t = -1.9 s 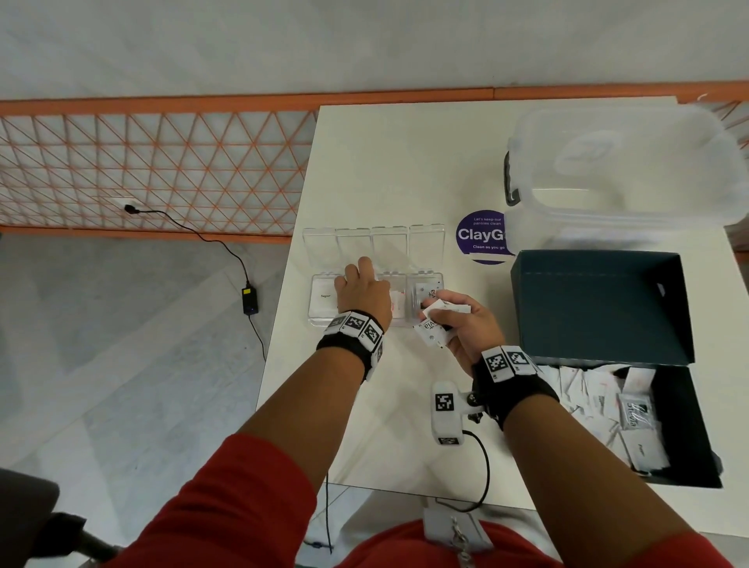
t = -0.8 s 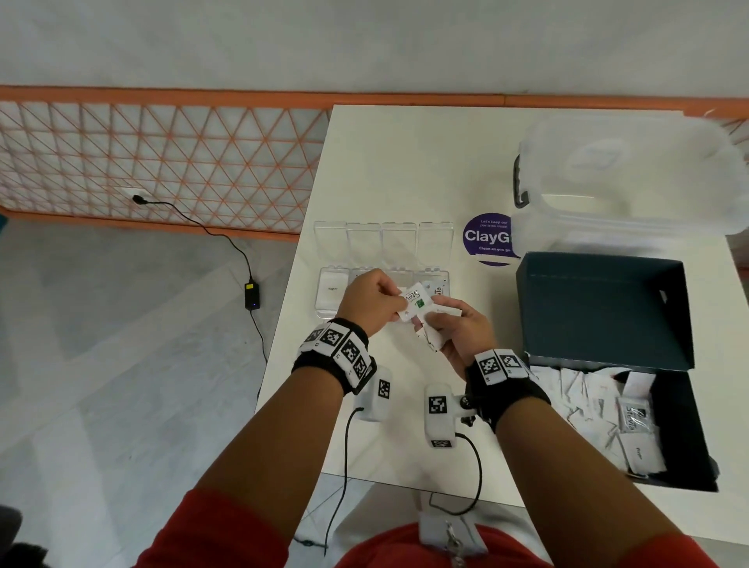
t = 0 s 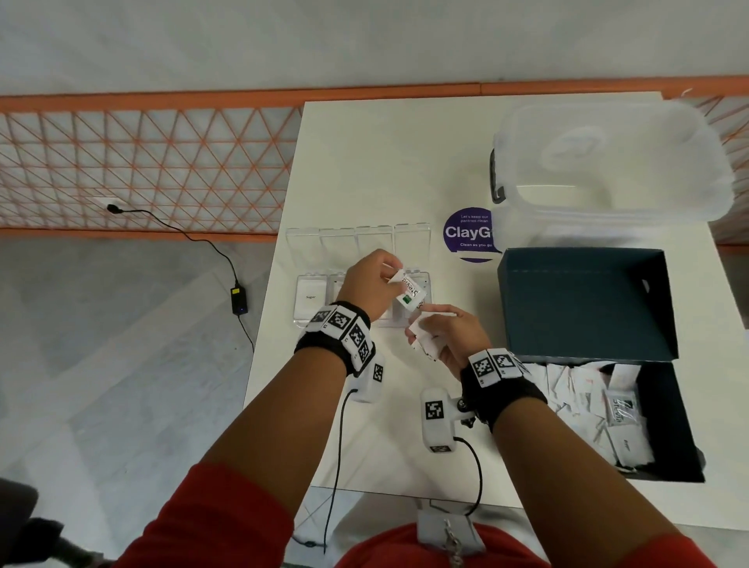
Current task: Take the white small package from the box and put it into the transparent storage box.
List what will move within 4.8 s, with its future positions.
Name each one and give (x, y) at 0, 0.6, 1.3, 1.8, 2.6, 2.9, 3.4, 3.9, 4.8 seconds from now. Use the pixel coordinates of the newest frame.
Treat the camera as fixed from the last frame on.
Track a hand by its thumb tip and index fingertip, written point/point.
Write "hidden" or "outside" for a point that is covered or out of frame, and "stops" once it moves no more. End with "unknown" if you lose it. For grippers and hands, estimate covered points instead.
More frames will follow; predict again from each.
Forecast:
small bunch of white packets: (428, 334) (441, 322) (386, 343) (373, 348) (385, 338) (386, 339) (381, 330) (384, 353) (393, 334)
left hand: (401, 285)/(400, 270) (411, 291)/(412, 282) (373, 325)/(373, 311) (351, 320)/(346, 299) (331, 284)/(348, 285) (345, 281)/(357, 279) (360, 317)/(365, 303) (331, 288)/(337, 284) (333, 276)/(342, 277)
right hand: (425, 331)/(420, 313) (441, 319)/(438, 305) (373, 340)/(382, 325) (368, 344)/(366, 329) (389, 330)/(383, 310) (382, 330)/(383, 313) (375, 318)/(382, 304) (368, 340)/(378, 328) (399, 323)/(389, 305)

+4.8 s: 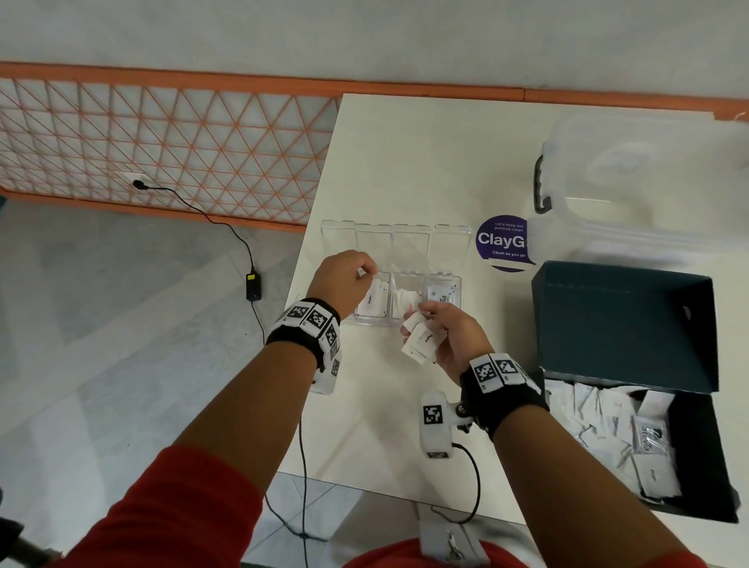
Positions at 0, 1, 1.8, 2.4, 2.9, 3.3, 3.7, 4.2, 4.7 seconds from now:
small bunch of white packets: (423, 337) (410, 341) (420, 344) (419, 339) (414, 333) (413, 340) (408, 340) (412, 343) (410, 336)
left hand: (365, 273)/(374, 274) (392, 329)/(389, 315) (363, 288)/(368, 281) (370, 282)/(373, 283) (408, 344)/(398, 326) (382, 319)/(386, 304) (391, 320)/(392, 306) (360, 290)/(356, 279) (361, 283)/(366, 283)
right hand: (429, 326)/(421, 307) (404, 336)/(415, 315) (413, 338)/(421, 319) (422, 329)/(423, 307) (417, 339)/(419, 307) (419, 338)/(414, 316) (399, 334)/(406, 314) (399, 329)/(404, 312) (418, 327)/(404, 304)

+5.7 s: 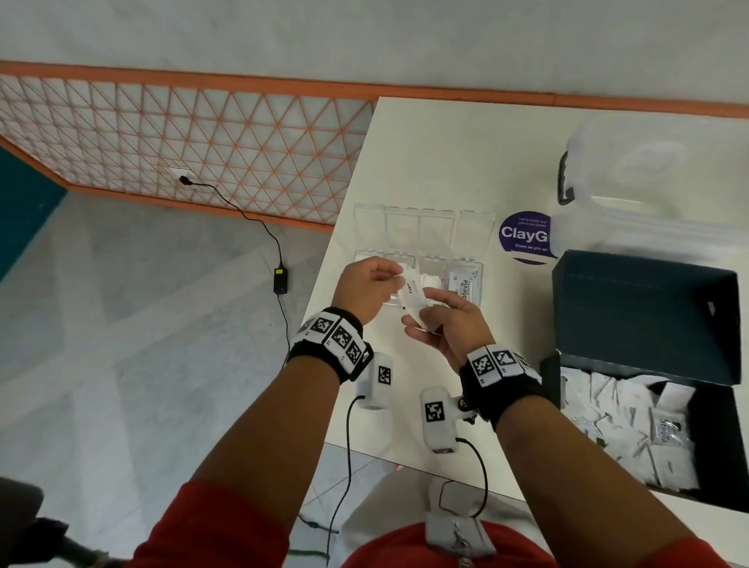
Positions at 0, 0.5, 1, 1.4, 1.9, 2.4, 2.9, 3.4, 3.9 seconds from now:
small bunch of white packets: (417, 307) (430, 308) (428, 300) (423, 292) hidden hidden hidden hidden hidden
left hand: (401, 280)/(401, 271) (391, 267)/(395, 261) (389, 266)/(386, 264) (407, 257)/(405, 262) (393, 267)/(396, 264) (398, 274)/(403, 270) (454, 279)/(458, 273) (615, 405)/(628, 392) (594, 413)/(634, 393)
right hand: (424, 318)/(419, 295) (435, 312)/(430, 298) (435, 310)/(431, 289) (431, 303)/(430, 290) (422, 307)/(426, 298) (455, 303)/(455, 294) (550, 306)/(549, 299) (659, 389)/(657, 385) (681, 406)/(663, 411)

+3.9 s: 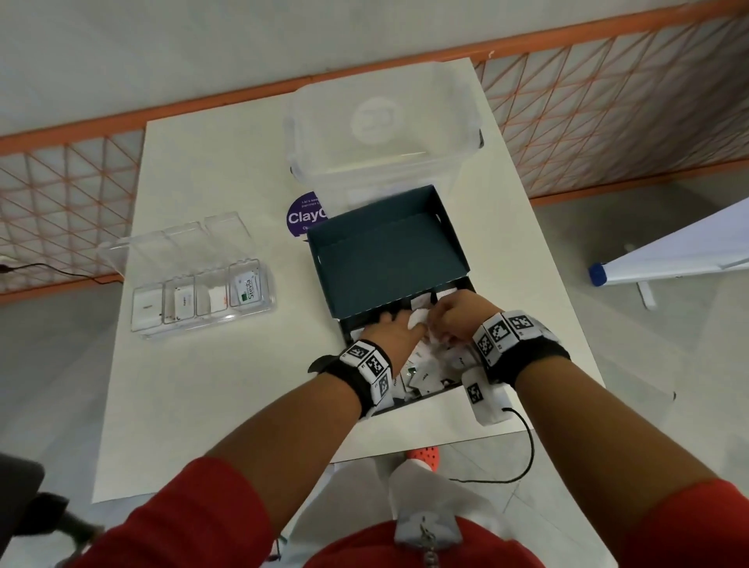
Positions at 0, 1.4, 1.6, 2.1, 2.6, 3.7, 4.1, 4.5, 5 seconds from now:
large bunch of white packets: hidden (382, 313) (355, 298) (255, 294) (224, 293) (280, 263) (279, 268) (277, 273) (269, 287)
white and green Stevia packet: hidden (389, 344) (362, 324) (267, 316) (202, 305) (240, 283) (252, 283) (240, 279) (240, 279)
white packet with red print: hidden (378, 357) (351, 340) (263, 336) (228, 333) (243, 342) (243, 342) (243, 342) (262, 341)
left hand: (386, 356)/(418, 324) (382, 332)/(379, 278) (354, 305)/(349, 266) (257, 313)/(238, 268) (199, 306)/(189, 291) (228, 284)/(234, 269) (247, 287)/(249, 283) (218, 288)/(219, 286) (258, 346)/(248, 334)
right hand: (440, 323)/(433, 331) (377, 321)/(370, 302) (351, 308)/(341, 288) (254, 303)/(249, 279) (223, 303)/(216, 286) (274, 271)/(277, 251) (274, 276)/(276, 255) (269, 280)/(275, 256) (266, 296)/(265, 277)

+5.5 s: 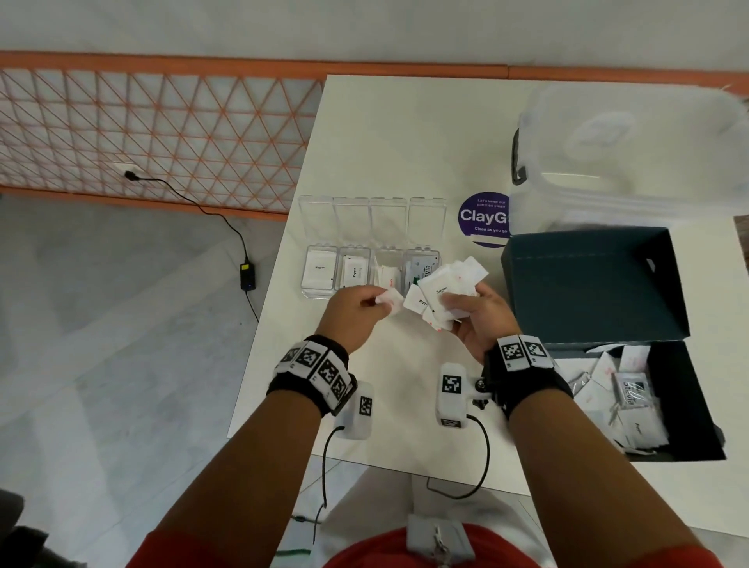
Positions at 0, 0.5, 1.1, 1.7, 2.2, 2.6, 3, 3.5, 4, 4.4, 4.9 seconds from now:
large bunch of white packets: (446, 290) (448, 289) (452, 285) (434, 285) (398, 285) (401, 284) (405, 286) (400, 280) stops
white packet with red print: (390, 300) (384, 276) (394, 279) hidden hidden hidden hidden hidden hidden hidden hidden
white packet with black print: hidden hidden hidden hidden (367, 273) (309, 262) (323, 266) (325, 268) hidden hidden hidden
left hand: (386, 305)/(394, 298) (376, 277)/(381, 271) (380, 275)/(385, 273) (407, 267)/(401, 258) (351, 266)/(351, 262) (293, 245)/(309, 247) (316, 258)/(325, 253) (325, 276)/(325, 264) (362, 268)/(350, 262) (373, 288)/(363, 272) (357, 276)/(354, 268)
right hand: (439, 302)/(439, 278) (442, 299)/(442, 277) (446, 294)/(447, 272) (425, 292)/(427, 270) (387, 292)/(386, 268) (388, 293)/(389, 272) (393, 295)/(394, 275) (388, 287)/(390, 266) (394, 291)/(389, 266) (391, 285)/(384, 268) (391, 296)/(388, 270)

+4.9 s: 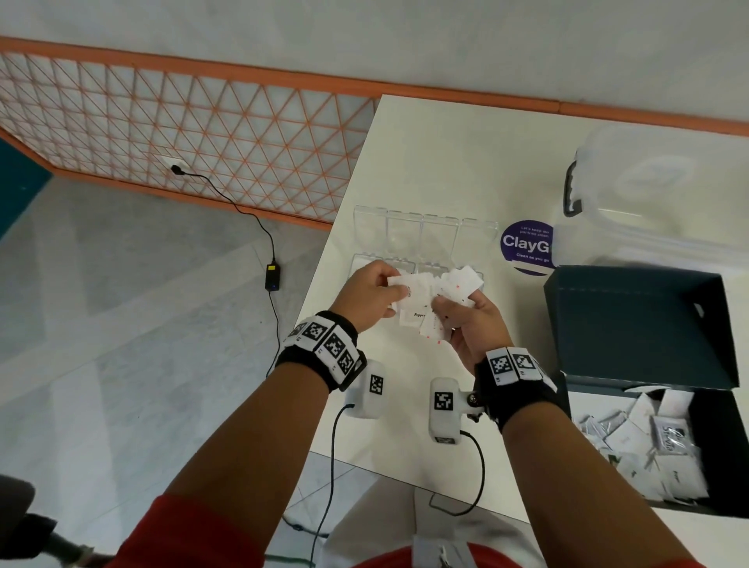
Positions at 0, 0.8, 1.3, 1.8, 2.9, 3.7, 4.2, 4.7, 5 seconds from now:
large bunch of white packets: (444, 301) (463, 300) (460, 301) (469, 308) (466, 296) (460, 293) (453, 289) (452, 293) (460, 287)
left hand: (404, 288)/(402, 280) (364, 266)/(368, 254) (366, 282)/(367, 271) (364, 279)/(367, 271) (380, 273)/(390, 266) (394, 280)/(397, 275) (439, 285)/(429, 270) (422, 277)/(427, 271) (403, 265)/(410, 261)
right hand: (435, 312)/(435, 286) (452, 303)/(454, 284) (449, 304)/(450, 284) (464, 307)/(463, 290) (459, 296)/(457, 278) (460, 288)/(453, 275) (441, 290)/(439, 274) (442, 291)/(441, 276) (449, 290)/(450, 273)

